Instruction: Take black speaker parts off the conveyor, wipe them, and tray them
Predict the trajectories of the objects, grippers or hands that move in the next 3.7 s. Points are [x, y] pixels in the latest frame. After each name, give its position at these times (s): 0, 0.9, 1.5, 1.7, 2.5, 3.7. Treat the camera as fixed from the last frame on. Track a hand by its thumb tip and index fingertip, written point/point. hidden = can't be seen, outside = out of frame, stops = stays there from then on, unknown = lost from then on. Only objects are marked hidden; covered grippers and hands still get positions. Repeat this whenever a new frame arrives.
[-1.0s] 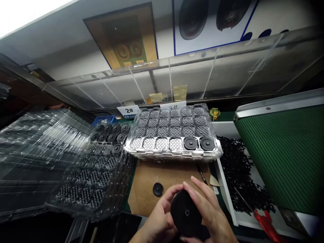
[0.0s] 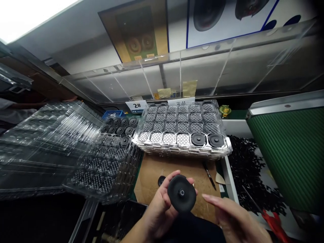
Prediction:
black round speaker diaphragm: [182, 193] [177, 191] [171, 179] [169, 177] [178, 183] [182, 206]
cream wedge-shaped sponge: [190, 185] [190, 185] [190, 185] [187, 191] [181, 209] hidden
left hand: [168, 198]/[179, 173] [164, 197]/[174, 172] [159, 176]/[165, 166] [160, 176]/[163, 166] [178, 188]/[181, 169] [176, 209]/[185, 182]

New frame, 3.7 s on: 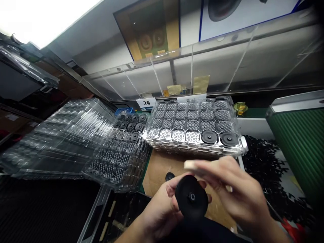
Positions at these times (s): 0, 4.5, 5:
black round speaker diaphragm: [191, 197] hidden [178, 198]
cream wedge-shaped sponge: [190, 165] [170, 182] [197, 197]
right hand: [208, 183]/[197, 169] [195, 216]/[182, 195] [206, 213]/[191, 192]

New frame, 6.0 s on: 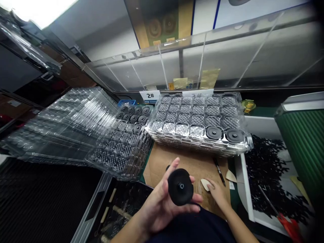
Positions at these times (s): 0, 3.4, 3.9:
black round speaker diaphragm: [168, 168] [168, 172] [166, 178]
cream wedge-shaped sponge: [206, 184] [213, 185] [213, 185]
right hand: [208, 184]/[206, 180] [170, 175]/[175, 167] [164, 182]/[168, 168]

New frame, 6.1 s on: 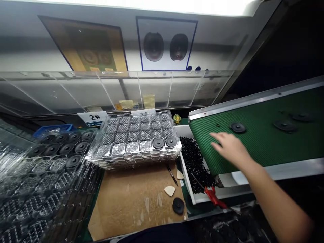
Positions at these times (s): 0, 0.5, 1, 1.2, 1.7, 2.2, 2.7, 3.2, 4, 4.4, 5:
black round speaker diaphragm: [178, 206] [178, 206] [178, 206] [178, 206] [178, 206] [178, 206] [178, 206] [177, 203] hidden hidden [192, 219]
black round speaker diaphragm: [237, 128] [224, 123] [120, 212] [110, 220] [105, 227] [105, 232] [107, 221] [123, 228] [123, 229] [125, 226] [127, 227]
right hand: [212, 145]/[210, 135] [219, 125]/[227, 115] [137, 236]/[140, 184] [135, 234]/[138, 190] [129, 235]/[131, 198] [130, 236]/[130, 199] [167, 205]/[166, 192] [174, 203]/[178, 197] [194, 200]/[201, 200] [191, 200]/[199, 198] [187, 220]/[188, 215]

